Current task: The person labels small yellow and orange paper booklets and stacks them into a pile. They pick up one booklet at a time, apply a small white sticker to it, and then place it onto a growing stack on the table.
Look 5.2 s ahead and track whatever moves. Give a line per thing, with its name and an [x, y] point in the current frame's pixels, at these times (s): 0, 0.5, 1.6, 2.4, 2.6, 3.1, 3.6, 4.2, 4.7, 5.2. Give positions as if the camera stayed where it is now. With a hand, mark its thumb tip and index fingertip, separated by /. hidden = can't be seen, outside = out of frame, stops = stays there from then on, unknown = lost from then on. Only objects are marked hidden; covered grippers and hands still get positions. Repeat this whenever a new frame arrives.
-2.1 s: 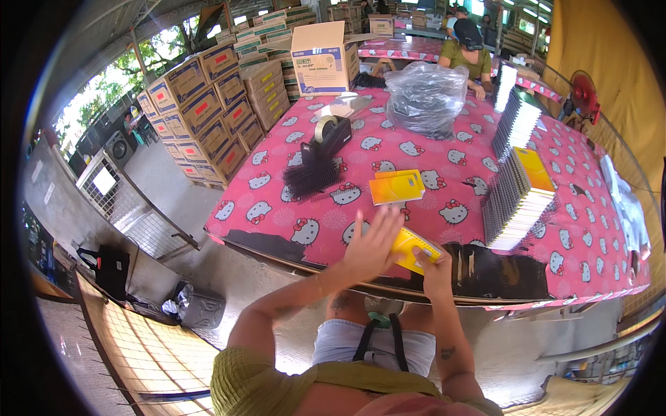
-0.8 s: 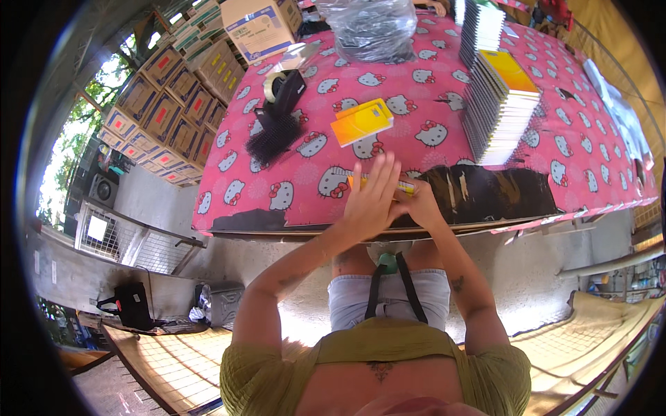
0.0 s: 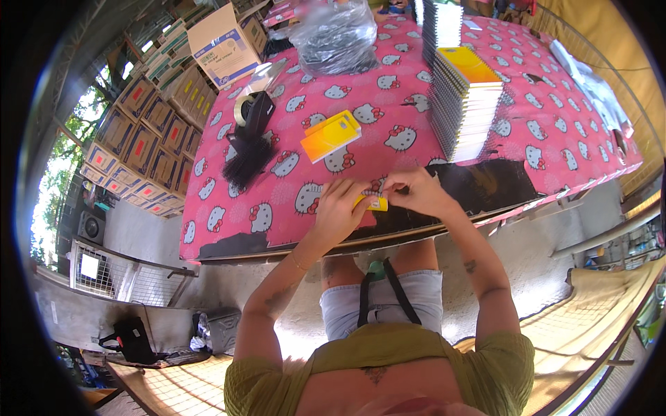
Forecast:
yellow and orange booklet: [369, 203] [440, 39] [470, 65] stops
yellow and orange booklet: [330, 138] [330, 138] [382, 184] [367, 189] [368, 189] [368, 190] [368, 192] [367, 192] [378, 191] [375, 192]
left hand: [369, 198]/[367, 189] [418, 60]/[423, 45] [364, 176]/[368, 167] [326, 187]/[326, 178] [328, 183]/[328, 174] [337, 186]/[340, 172] [335, 181]/[339, 178] [347, 187]/[340, 164] [370, 207]/[350, 168] [381, 215]/[361, 171]
right hand: [388, 195]/[389, 189] [498, 92]/[514, 71] [393, 186]/[396, 161] [377, 190]/[372, 182] [377, 190]/[373, 182] [378, 192]/[372, 183] [377, 193]/[370, 185] [377, 192]/[372, 183] stops

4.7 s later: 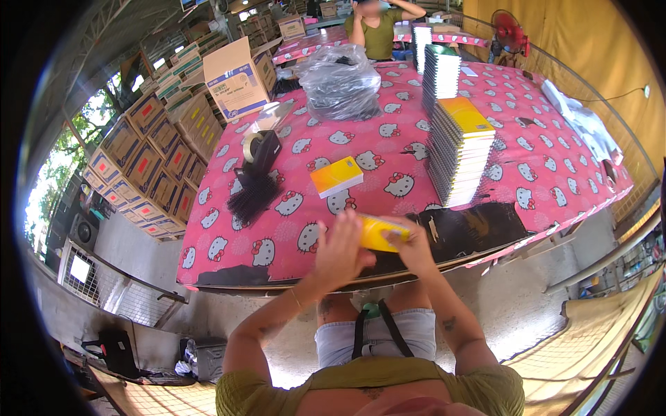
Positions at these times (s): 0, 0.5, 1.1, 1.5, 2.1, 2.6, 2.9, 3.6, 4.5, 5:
yellow and orange booklet: [379, 233] [376, 233] [376, 241] [356, 239] [378, 241] [382, 238] [429, 176] [467, 113] stops
yellow and orange booklet: [336, 175] [336, 175] [336, 175] [336, 175] [336, 175] [336, 175] [336, 175] [353, 165] [374, 229] [376, 228]
left hand: [371, 248]/[354, 210] [380, 255]/[364, 214] [380, 254]/[374, 224] [385, 270]/[376, 235] [376, 235]/[375, 227] [376, 238]/[376, 231] [419, 170]/[420, 149] [366, 162]/[366, 153] [271, 204]/[269, 198] [337, 223]/[337, 215]
right hand: [380, 233]/[377, 220] [379, 237]/[375, 222] [374, 245]/[370, 237] [372, 242]/[367, 232] [387, 239]/[383, 227] [392, 230]/[396, 225] [422, 205]/[435, 161] [542, 159]/[544, 142] [383, 230]/[383, 220] [384, 229]/[380, 220]

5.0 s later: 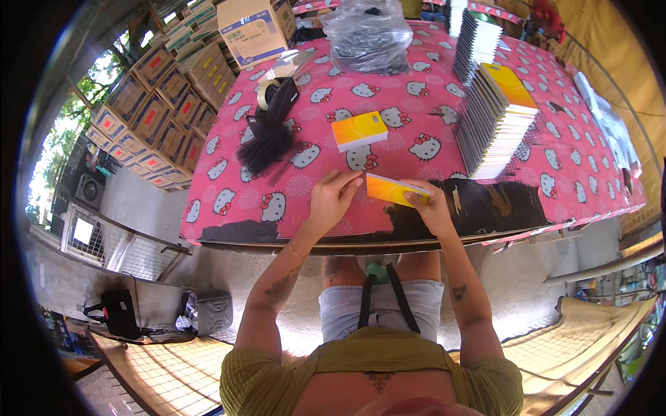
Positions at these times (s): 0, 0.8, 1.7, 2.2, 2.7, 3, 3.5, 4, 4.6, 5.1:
yellow and orange booklet: [396, 191] [396, 202] [406, 202] [406, 203] [389, 200] [381, 200] [405, 209] stops
left hand: [356, 182]/[357, 173] [370, 188]/[372, 183] [397, 213]/[384, 172] [401, 211]/[390, 168] [405, 238]/[399, 200] [410, 232]/[403, 190] [401, 206]/[403, 196] stops
right hand: [405, 194]/[401, 184] [406, 204]/[399, 194] [409, 201]/[406, 188] [400, 205]/[399, 184] [398, 207]/[395, 196] [396, 207]/[392, 195] [405, 211]/[408, 193] [414, 208]/[414, 192] [416, 202]/[411, 196] [414, 203]/[415, 201]

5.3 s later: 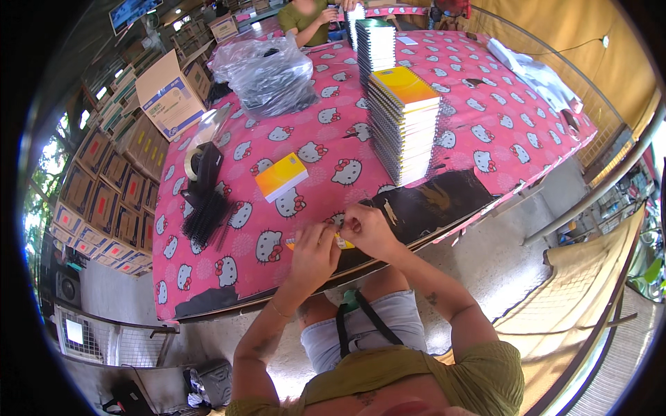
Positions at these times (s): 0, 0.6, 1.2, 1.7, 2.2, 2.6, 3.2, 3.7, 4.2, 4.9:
yellow and orange booklet: [333, 241] [403, 84] stops
yellow and orange booklet: [281, 175] [281, 175] [282, 171] [282, 169] [283, 170] [282, 169] [281, 169] [302, 183] [335, 221] [326, 226]
left hand: [335, 239]/[338, 230] [385, 100]/[394, 91] [280, 193]/[284, 181] [280, 181]/[283, 175] [283, 182]/[285, 176] [280, 179]/[282, 174] [279, 177]/[279, 173] [288, 188]/[291, 174] [262, 208]/[253, 200] [283, 233]/[281, 225]
right hand: [345, 229]/[347, 223] [429, 102]/[429, 85] [397, 187]/[394, 172] [348, 204]/[343, 190] [342, 216]/[334, 204] [336, 220]/[331, 208] [306, 171]/[304, 156] [310, 181]/[312, 155] [342, 219]/[343, 210] [335, 227]/[328, 218]

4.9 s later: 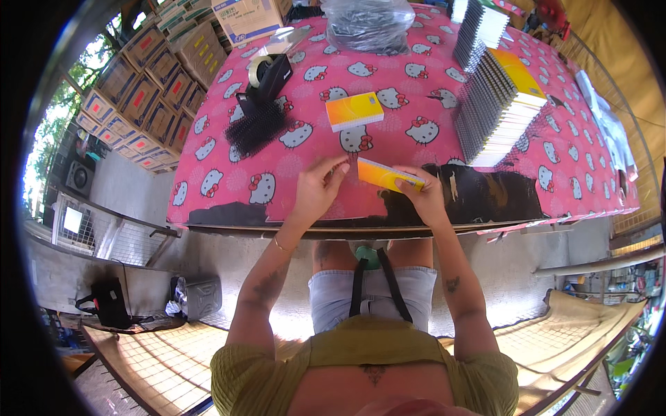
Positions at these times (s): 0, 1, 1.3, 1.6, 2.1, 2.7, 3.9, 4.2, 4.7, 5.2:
yellow and orange booklet: [390, 176] [389, 186] [388, 187] [390, 193] [400, 195] [384, 188] [391, 196] [384, 198] [410, 167] [521, 68]
left hand: [344, 168]/[345, 158] [360, 176]/[360, 167] [368, 179]/[368, 156] [385, 180]/[367, 138] [400, 203]/[389, 156] [399, 228]/[393, 190] [394, 192]/[396, 184] [395, 200]/[396, 184] [405, 165]/[402, 148] [509, 43]/[510, 32]
right hand: [397, 180]/[393, 169] [399, 188]/[394, 178] [400, 190]/[396, 179] [394, 190]/[392, 177] [398, 193]/[401, 171] [397, 197]/[392, 187] [413, 189]/[408, 184] [409, 198]/[409, 193] [422, 184]/[433, 154] [535, 70]/[533, 57]

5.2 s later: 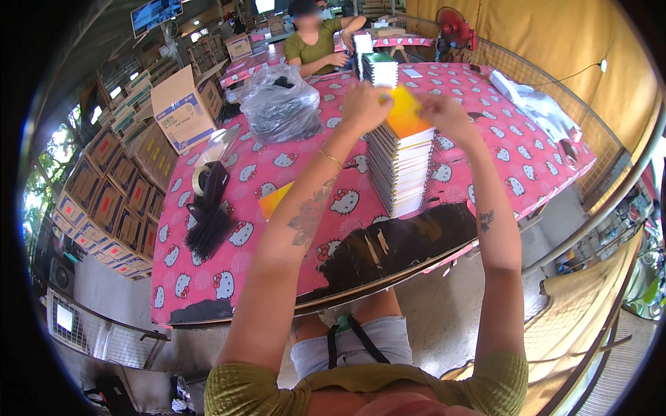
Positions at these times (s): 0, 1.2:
left hand: [389, 94]/[388, 83] [281, 208]/[282, 203]
right hand: [418, 108]/[416, 95] [344, 256]/[338, 247]

